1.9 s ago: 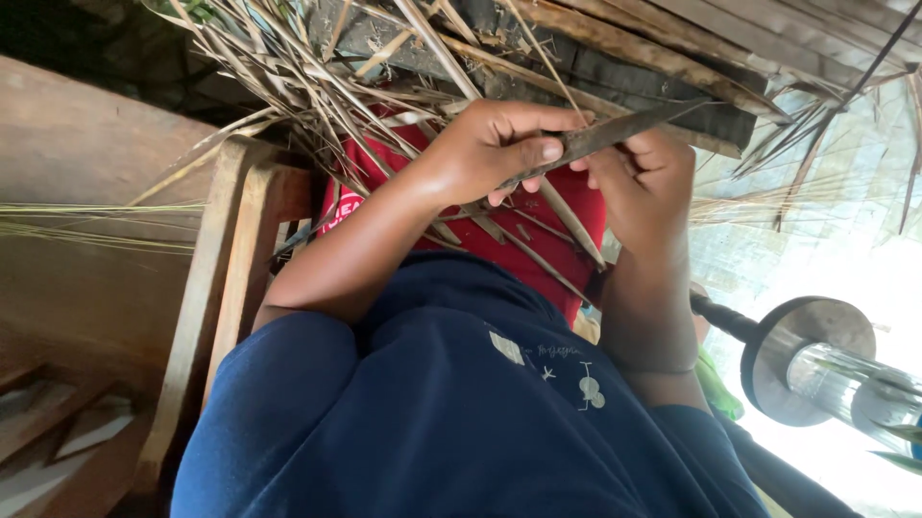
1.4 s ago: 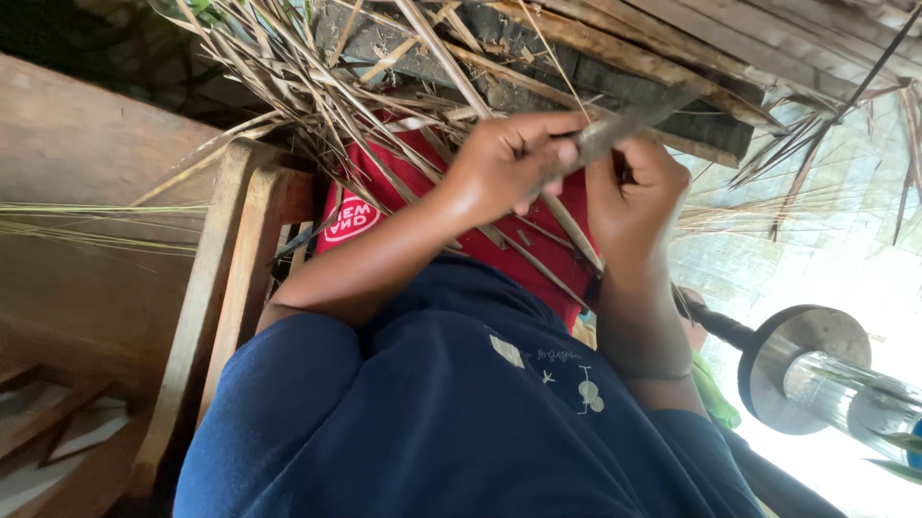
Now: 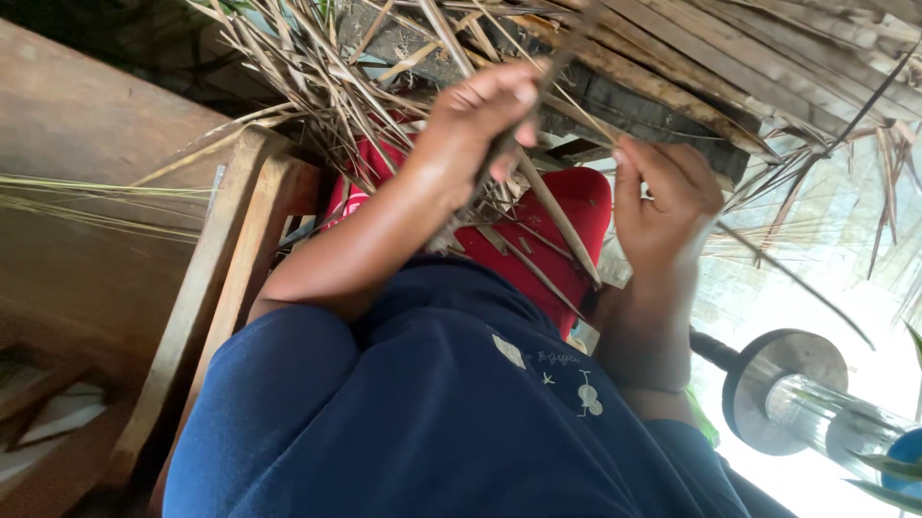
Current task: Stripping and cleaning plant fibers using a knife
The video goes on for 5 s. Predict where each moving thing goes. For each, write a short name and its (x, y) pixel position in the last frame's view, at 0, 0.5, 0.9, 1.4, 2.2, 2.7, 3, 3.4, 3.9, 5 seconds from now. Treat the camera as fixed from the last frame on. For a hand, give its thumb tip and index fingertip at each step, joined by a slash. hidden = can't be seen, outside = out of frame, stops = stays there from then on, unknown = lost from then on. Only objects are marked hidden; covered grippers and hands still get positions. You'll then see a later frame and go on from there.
dark pointed knife: (521, 115) (401, 80) (600, 165) (586, 159) (415, 100) (533, 161) (571, 152) (604, 175) (594, 205) (597, 190)
thin tan palm leaf rib: (611, 140) (791, 132) (609, 121) (595, 121) (693, 168) (626, 131) (654, 121) (622, 135) (604, 176) (617, 159)
left hand: (530, 96)/(545, 72) (396, 8)/outside (597, 177)/(624, 125) (581, 165)/(606, 124) (430, 44)/(440, 1) (551, 151)/(570, 100) (574, 155)/(590, 95) (602, 185)/(630, 128) (587, 209)/(625, 176) (581, 196)/(615, 154)
right hand: (620, 149)/(622, 139) (826, 153)/(817, 134) (620, 145)/(626, 133) (614, 151)/(626, 149) (702, 176)/(700, 163) (636, 146)/(627, 143) (658, 134)/(640, 142) (625, 146)/(615, 158) (613, 186)/(613, 186) (614, 189)/(612, 213)

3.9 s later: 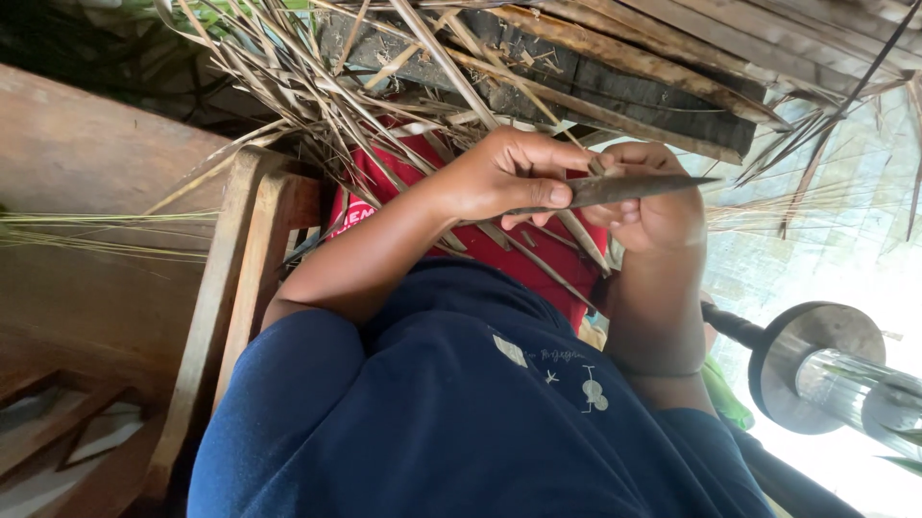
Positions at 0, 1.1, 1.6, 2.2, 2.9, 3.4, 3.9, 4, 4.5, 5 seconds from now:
dark pointed knife: (579, 193) (581, 177) (583, 142) (579, 148) (551, 111) (554, 130) (567, 148) (566, 145) (574, 138) (573, 146)
thin tan palm leaf rib: (592, 161) (600, 143) (593, 113) (584, 118) (585, 130) (584, 127) (570, 117) (566, 111) (578, 110) (576, 114)
left hand: (573, 198)/(608, 160) (566, 185)/(596, 139) (568, 156)/(587, 111) (568, 155)/(583, 111) (548, 116)/(564, 85) (550, 127)/(570, 92) (562, 150)/(582, 117) (561, 144)/(583, 112) (563, 141)/(579, 98) (567, 147)/(587, 113)
right hand: (602, 171)/(602, 171) (600, 175)/(600, 199) (597, 148)/(586, 168) (600, 142)/(592, 181) (590, 144)/(577, 146) (593, 141)/(577, 152) (566, 134)/(578, 145) (583, 132)/(581, 141) (584, 144)/(574, 153) (587, 137)/(585, 145)

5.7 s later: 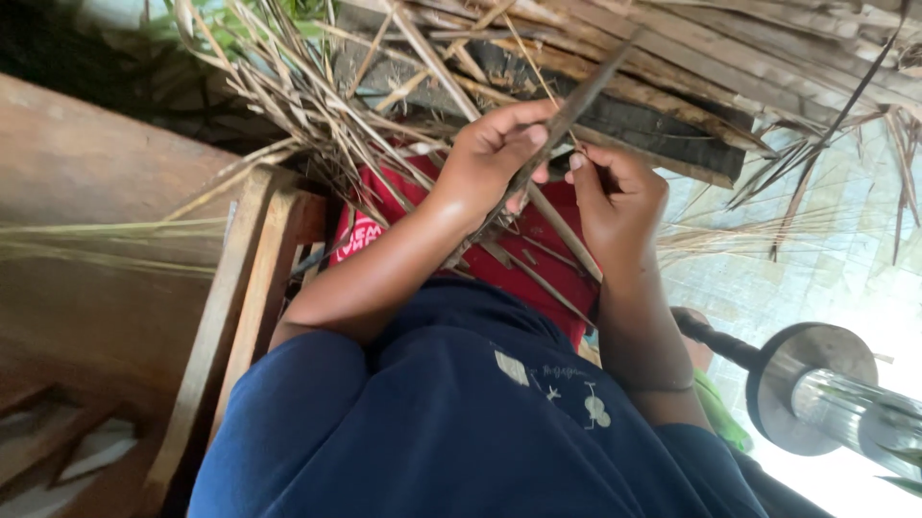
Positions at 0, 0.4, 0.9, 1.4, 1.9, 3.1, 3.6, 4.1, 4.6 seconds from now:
dark pointed knife: (545, 140) (552, 241) (550, 152) (561, 166) (561, 173) (558, 143) (563, 174) (539, 128) (563, 153)
thin tan palm leaf rib: (575, 142) (580, 130) (584, 129) (574, 133) (581, 125) (582, 126) (594, 128) (576, 136) (581, 130)
left hand: (538, 133)/(553, 105) (584, 240)/(615, 228) (546, 159)/(546, 111) (562, 163)/(579, 127) (568, 157)/(581, 131) (555, 148)/(555, 121) (559, 176)/(568, 163) (532, 122)/(539, 118) (556, 155)/(568, 121)
right hand: (581, 155)/(583, 152) (575, 139)/(578, 140) (590, 149)/(581, 142) (586, 152)/(576, 165) (599, 142)/(594, 138) (595, 145)/(583, 152) (605, 140)/(591, 138) (579, 153)/(578, 139) (592, 148)/(589, 150)

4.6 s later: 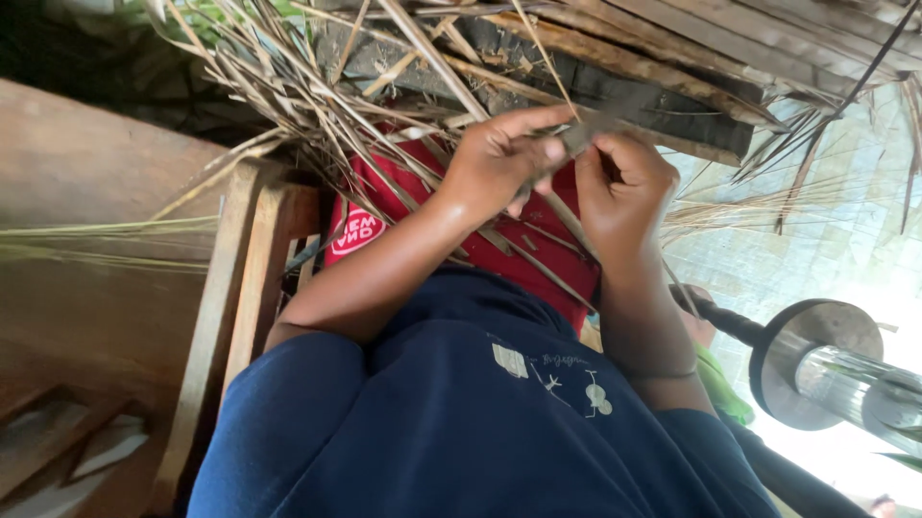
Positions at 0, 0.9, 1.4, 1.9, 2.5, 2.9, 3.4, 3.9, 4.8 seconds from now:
dark pointed knife: (562, 147) (524, 119) (557, 157) (562, 173) (550, 157) (552, 150) (538, 144) (543, 168) (556, 150)
thin tan palm leaf rib: (581, 122) (576, 137) (565, 122) (569, 143) (559, 114) (555, 113) (550, 114) (559, 125) (564, 126)
left hand: (555, 150)/(567, 113) (529, 114)/(545, 73) (554, 157)/(575, 119) (558, 171)/(581, 138) (545, 155)/(564, 119) (544, 150)/(558, 115) (529, 144)/(546, 111) (538, 168)/(559, 124) (543, 157)/(557, 124)
right hand: (593, 142)/(589, 144) (584, 155)/(579, 141) (581, 137)/(581, 137) (592, 152)/(577, 160) (581, 143)/(583, 170) (569, 135)/(561, 142) (565, 137)/(562, 139) (569, 137)/(563, 138) (576, 158)/(570, 166)

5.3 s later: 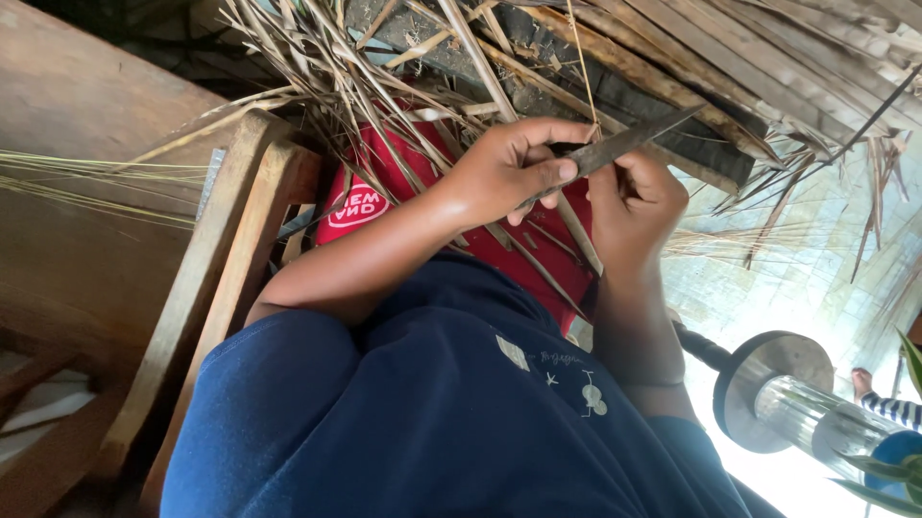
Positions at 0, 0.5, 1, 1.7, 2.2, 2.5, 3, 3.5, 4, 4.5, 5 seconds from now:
dark pointed knife: (582, 163) (574, 170) (571, 172) (580, 172) (596, 178) (593, 180) (582, 160) (589, 167) (571, 150) (554, 119) (580, 176)
thin tan palm leaf rib: (596, 129) (590, 136) (601, 138) (603, 139) (611, 145) (604, 148) (599, 133) (602, 139) (591, 149) stops
left hand: (569, 167)/(592, 135) (567, 171)/(585, 156) (560, 176)/(578, 161) (571, 176)/(584, 160) (580, 186)/(599, 149) (579, 183)/(605, 149) (569, 162)/(596, 121) (580, 173)/(604, 140) (566, 153)/(588, 122) (545, 118)/(560, 90) (578, 191)/(600, 144)
right hand: (605, 156)/(595, 156) (601, 154)/(593, 162) (608, 154)/(598, 162) (623, 156)/(620, 160) (613, 161)/(612, 171) (609, 161)/(610, 171) (608, 167)/(600, 169) (610, 170)/(600, 185) (598, 162)/(599, 161) stops

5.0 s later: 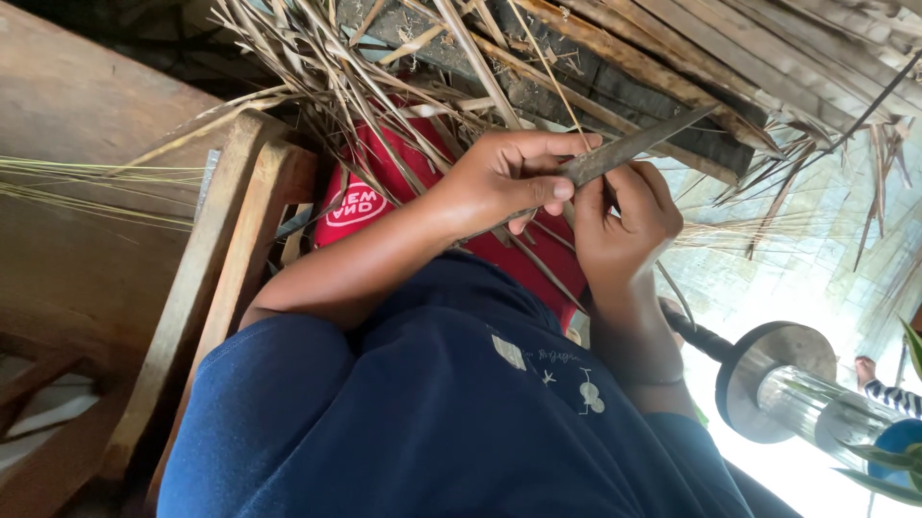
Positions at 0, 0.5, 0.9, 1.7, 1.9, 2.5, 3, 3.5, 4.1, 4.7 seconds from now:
dark pointed knife: (576, 174) (567, 174) (561, 165) (583, 183) (586, 192) (586, 174) (577, 183) (585, 171) (568, 133) (537, 150)
thin tan palm leaf rib: (588, 145) (588, 140) (588, 125) (614, 139) (606, 155) (605, 142) (612, 139) (609, 133) (610, 134) (597, 139)
left hand: (575, 190)/(596, 142) (561, 190)/(589, 142) (558, 180)/(580, 127) (584, 190)/(608, 147) (579, 201)/(609, 161) (570, 184)/(603, 137) (574, 191)/(609, 142) (584, 179)/(609, 138) (561, 148)/(581, 91) (549, 143)/(575, 97)
right hand: (603, 161)/(595, 162) (600, 157)/(599, 162) (604, 150)/(605, 143) (634, 152)/(615, 162) (616, 174)/(605, 189) (607, 167)/(597, 198) (616, 157)/(606, 161) (626, 155)/(615, 153) (611, 152)/(608, 139) (607, 155)/(595, 154)

